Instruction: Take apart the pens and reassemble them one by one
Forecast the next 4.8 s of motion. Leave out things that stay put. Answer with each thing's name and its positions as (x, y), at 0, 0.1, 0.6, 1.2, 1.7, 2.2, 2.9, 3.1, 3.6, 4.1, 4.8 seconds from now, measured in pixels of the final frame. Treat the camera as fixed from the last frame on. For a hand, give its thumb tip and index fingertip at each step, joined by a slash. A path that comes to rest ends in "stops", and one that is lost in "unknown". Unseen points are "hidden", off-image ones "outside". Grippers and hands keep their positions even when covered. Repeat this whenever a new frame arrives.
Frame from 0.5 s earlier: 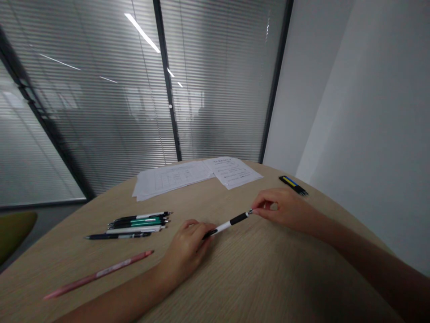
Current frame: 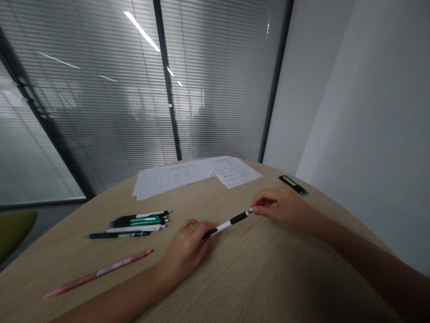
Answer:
white pen with black grip: (226, 224) (226, 225) (227, 224) (229, 227) (227, 223) (226, 221) (227, 223) (227, 223) (227, 225) (236, 240) (244, 246)
metal pen tip cone: (250, 211) (249, 212) (250, 214) (253, 217) (253, 212) (250, 212) (252, 215) (253, 214) (252, 215) (260, 235) (278, 280)
left hand: (210, 235)/(217, 232) (210, 236)/(217, 232) (211, 236)/(217, 233) (210, 237)/(217, 233) (209, 233)/(215, 229) (209, 230)/(215, 227) (210, 232)/(216, 228) (210, 231)/(216, 227) (211, 233)/(217, 230) (214, 245)/(223, 241) (213, 240)/(217, 226)
right hand: (253, 210)/(251, 212) (254, 211)/(250, 213) (253, 215)/(248, 216) (247, 209)/(261, 228) (253, 221)/(248, 214) (250, 213)/(251, 220) (251, 212)/(260, 225) (253, 218)/(252, 218) (253, 216)/(253, 220) (245, 230)/(253, 246) (233, 229)/(236, 247)

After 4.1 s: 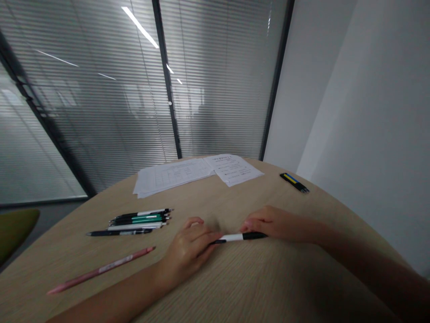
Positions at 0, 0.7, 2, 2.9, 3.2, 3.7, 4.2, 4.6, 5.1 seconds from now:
white pen with black grip: (236, 237) (245, 243) (257, 224) (288, 196) (288, 194) (290, 195) (295, 177) (306, 177) (293, 185)
metal pen tip cone: (261, 232) (279, 276) (247, 269) (278, 231) (279, 230) (280, 229) (302, 208) (322, 196) (317, 198)
left hand: (215, 242)/(224, 239) (214, 237)/(218, 223) (240, 280)/(242, 274) (230, 273)/(228, 233) unknown
right hand: (246, 227)/(254, 243) (233, 226)/(237, 244) (261, 193)/(257, 198) (292, 157)/(305, 184) (294, 154)/(303, 183) (292, 157)/(305, 183) (292, 157)/(290, 165) (301, 178)/(298, 168) (295, 187)/(290, 186)

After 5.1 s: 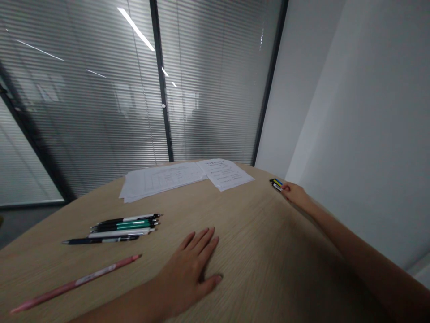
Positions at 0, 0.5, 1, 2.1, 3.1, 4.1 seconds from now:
right hand: (284, 193)/(279, 192) (284, 194)/(281, 194) (289, 201)/(285, 202) (283, 195)/(280, 194) (284, 194)/(282, 191) (283, 193)/(284, 192)

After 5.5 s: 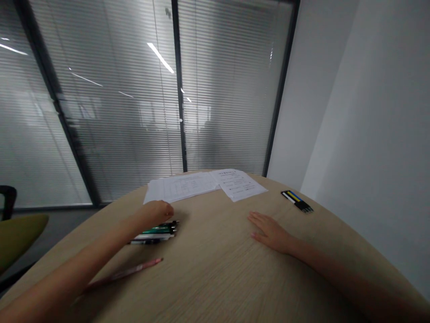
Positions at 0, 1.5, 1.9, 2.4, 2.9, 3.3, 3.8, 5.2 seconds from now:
white pen with black grip: hidden (162, 212) (202, 211) (218, 232) (218, 235) (224, 231) stops
left hand: (169, 215)/(172, 221) (164, 213)/(163, 215) (203, 215)/(201, 215) (218, 231)/(216, 231) (221, 235)/(217, 234) (217, 232)/(215, 231) (214, 233)/(213, 232) (216, 228)/(213, 242)
right hand: (251, 235)/(248, 219) (252, 233)/(248, 219) (252, 233)/(247, 218) (250, 232)/(245, 225) (241, 244)/(241, 249) (249, 234)/(251, 234) (250, 238)/(256, 246) (251, 228)/(251, 242)

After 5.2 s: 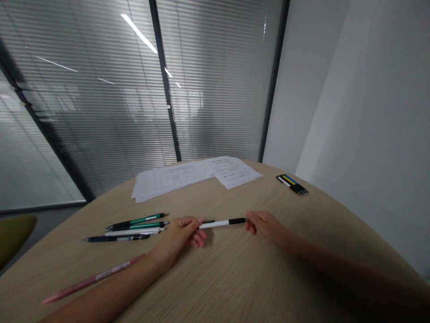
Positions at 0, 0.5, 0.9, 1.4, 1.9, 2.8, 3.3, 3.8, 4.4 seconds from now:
white pen with black grip: (216, 223) (217, 221) (218, 222) (219, 221) (217, 220) (213, 216) (209, 209) (223, 230) (221, 231)
thin black ink refill: hidden hidden hidden hidden hidden (242, 212) (247, 200) (250, 194) (246, 202)
metal pen tip cone with spring: hidden hidden hidden hidden (246, 216) (248, 212) (261, 198) (265, 195) (261, 200)
left hand: (208, 218)/(205, 233) (207, 220)/(206, 227) (208, 222)/(208, 226) (207, 221)/(207, 224) (206, 220)/(207, 223) (201, 216)/(202, 220) (195, 211)/(197, 213) (209, 229)/(211, 225) (210, 237)/(212, 236)
right hand: (245, 215)/(246, 229) (246, 212)/(243, 220) (244, 217)/(248, 224) (244, 212)/(250, 226) (243, 209)/(245, 224) (245, 217)/(246, 214) (260, 201)/(260, 202) (264, 197)/(264, 199) (260, 202)/(260, 206)

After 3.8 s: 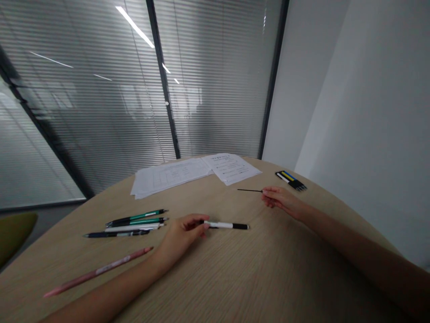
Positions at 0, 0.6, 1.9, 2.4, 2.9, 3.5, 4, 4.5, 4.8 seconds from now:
thin black ink refill: (249, 190) (245, 198) (227, 214) (222, 208) (253, 220) (244, 225) (247, 227) (253, 221) (253, 221)
metal pen tip cone with spring: (263, 191) (260, 196) (247, 210) (259, 191) stops
left hand: (208, 225)/(210, 220) (209, 232)/(211, 231) (206, 220)/(207, 229) (206, 200)/(207, 203) (246, 198)/(245, 201) (245, 204)/(242, 201) (240, 211)/(247, 216) (241, 207)/(246, 212) (242, 201)/(247, 203)
right hand: (262, 193)/(263, 195) (258, 197)/(259, 202) (246, 212)/(247, 214) (260, 192)/(261, 197) stops

